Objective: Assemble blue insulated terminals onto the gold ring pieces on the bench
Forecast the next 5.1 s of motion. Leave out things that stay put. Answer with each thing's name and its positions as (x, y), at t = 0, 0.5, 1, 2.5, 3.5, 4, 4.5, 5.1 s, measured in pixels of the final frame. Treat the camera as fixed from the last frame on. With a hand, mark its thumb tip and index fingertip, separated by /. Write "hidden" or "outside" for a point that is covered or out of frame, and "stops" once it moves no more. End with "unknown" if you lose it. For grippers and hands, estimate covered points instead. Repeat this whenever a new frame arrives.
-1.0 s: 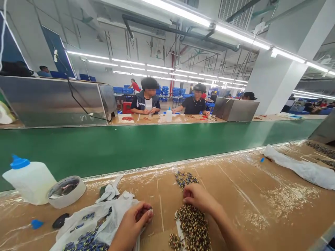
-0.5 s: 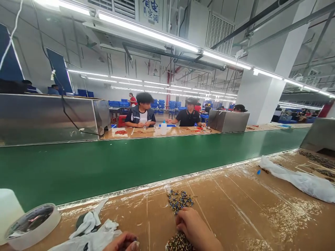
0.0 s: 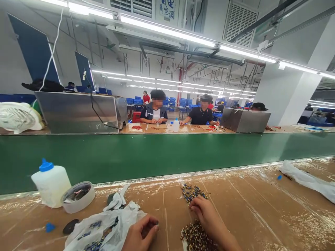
small gold and dark piece: hidden (170, 213) (167, 225) (163, 230) stops
left hand: (161, 225)/(159, 228) (162, 231)/(165, 234) (165, 232)/(171, 234) unknown
right hand: (194, 205)/(191, 212) (171, 213)/(171, 216) (168, 226)/(168, 228) (163, 230)/(165, 234) (165, 230)/(166, 233) unknown

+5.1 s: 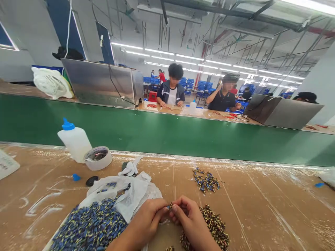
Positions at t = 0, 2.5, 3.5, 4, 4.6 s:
left hand: (168, 208)/(166, 222) (103, 194)/(101, 200) (170, 213)/(174, 214) (173, 218)/(172, 223) (174, 216)/(174, 220)
right hand: (172, 205)/(173, 212) (216, 175)/(213, 174) (215, 176)/(215, 174) stops

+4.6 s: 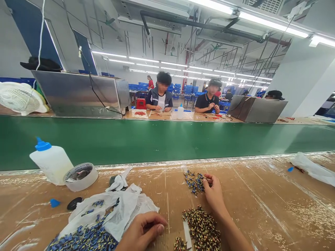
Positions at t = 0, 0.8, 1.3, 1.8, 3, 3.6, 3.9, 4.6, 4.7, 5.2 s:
thin wooden toothpick: hidden hidden hidden hidden outside outside outside (175, 229) (177, 215) (172, 220)
left hand: (166, 226)/(168, 230) (165, 224)/(167, 229) (164, 224)/(168, 226) (165, 223)/(167, 227) (167, 229)/(168, 228) (166, 230)/(167, 230) (166, 230)/(167, 230) (168, 230)/(168, 231) (168, 231)/(168, 233) (168, 234)/(168, 235)

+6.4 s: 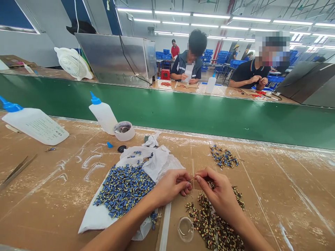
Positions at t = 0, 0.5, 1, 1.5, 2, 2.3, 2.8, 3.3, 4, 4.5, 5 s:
thin wooden toothpick: (193, 178) (188, 224) (184, 223) stops
left hand: (190, 185)/(193, 187) (190, 185)/(192, 186) (190, 183)/(191, 184) (189, 186)/(185, 184) (192, 179)/(185, 177) (189, 160)/(185, 161) (196, 172)/(190, 173) (196, 172)/(193, 173) (197, 170)/(193, 172) (186, 161)/(184, 161) (191, 169)/(188, 171)
right hand: (197, 178)/(196, 182) (191, 219)/(193, 221) (212, 173)/(206, 172) (209, 179)/(205, 175) (210, 176)/(205, 173) (214, 170)/(209, 167) (210, 171)/(212, 172) (210, 168)/(214, 171) (209, 169)/(208, 166) (213, 164)/(208, 163) (211, 165)/(208, 166)

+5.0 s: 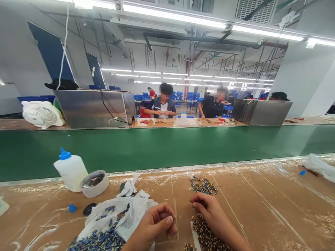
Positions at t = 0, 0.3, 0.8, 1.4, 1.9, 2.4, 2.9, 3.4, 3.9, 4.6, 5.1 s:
small blue terminal piece: hidden hidden hidden (179, 215) (179, 216) (178, 215) (180, 216) (180, 217) (179, 216) (180, 222) (179, 217)
small gold and dark piece: hidden hidden (185, 204) (184, 210) (184, 212) (186, 210) (183, 212) (182, 214) (181, 213) (180, 219) (181, 214)
left hand: (171, 212)/(171, 216) (172, 212)/(171, 215) (182, 220)/(179, 223) (180, 217)/(182, 219) (180, 218)/(182, 219) (179, 217)/(182, 216) (179, 218)/(182, 222) (180, 218)/(183, 223) (178, 215)/(179, 225) (179, 222)/(175, 232) unknown
right hand: (193, 201)/(190, 203) (193, 198)/(191, 199) (186, 206)/(185, 206) (185, 212)/(184, 212) (187, 212)/(184, 209) (188, 212)/(185, 210) (183, 216)/(184, 216) (182, 217)/(183, 218) (181, 216)/(183, 216) (178, 224)/(182, 223) (180, 216)/(183, 217)

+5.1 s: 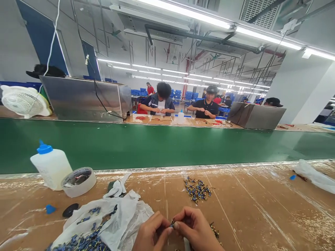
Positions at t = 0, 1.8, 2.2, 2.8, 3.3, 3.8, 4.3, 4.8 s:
right hand: (173, 224)/(176, 225) (168, 231)/(175, 232) (170, 224)/(175, 228) (171, 225)/(174, 234) (175, 221)/(175, 236) (172, 222)/(175, 229) (172, 224)/(176, 235) (176, 221)/(176, 231)

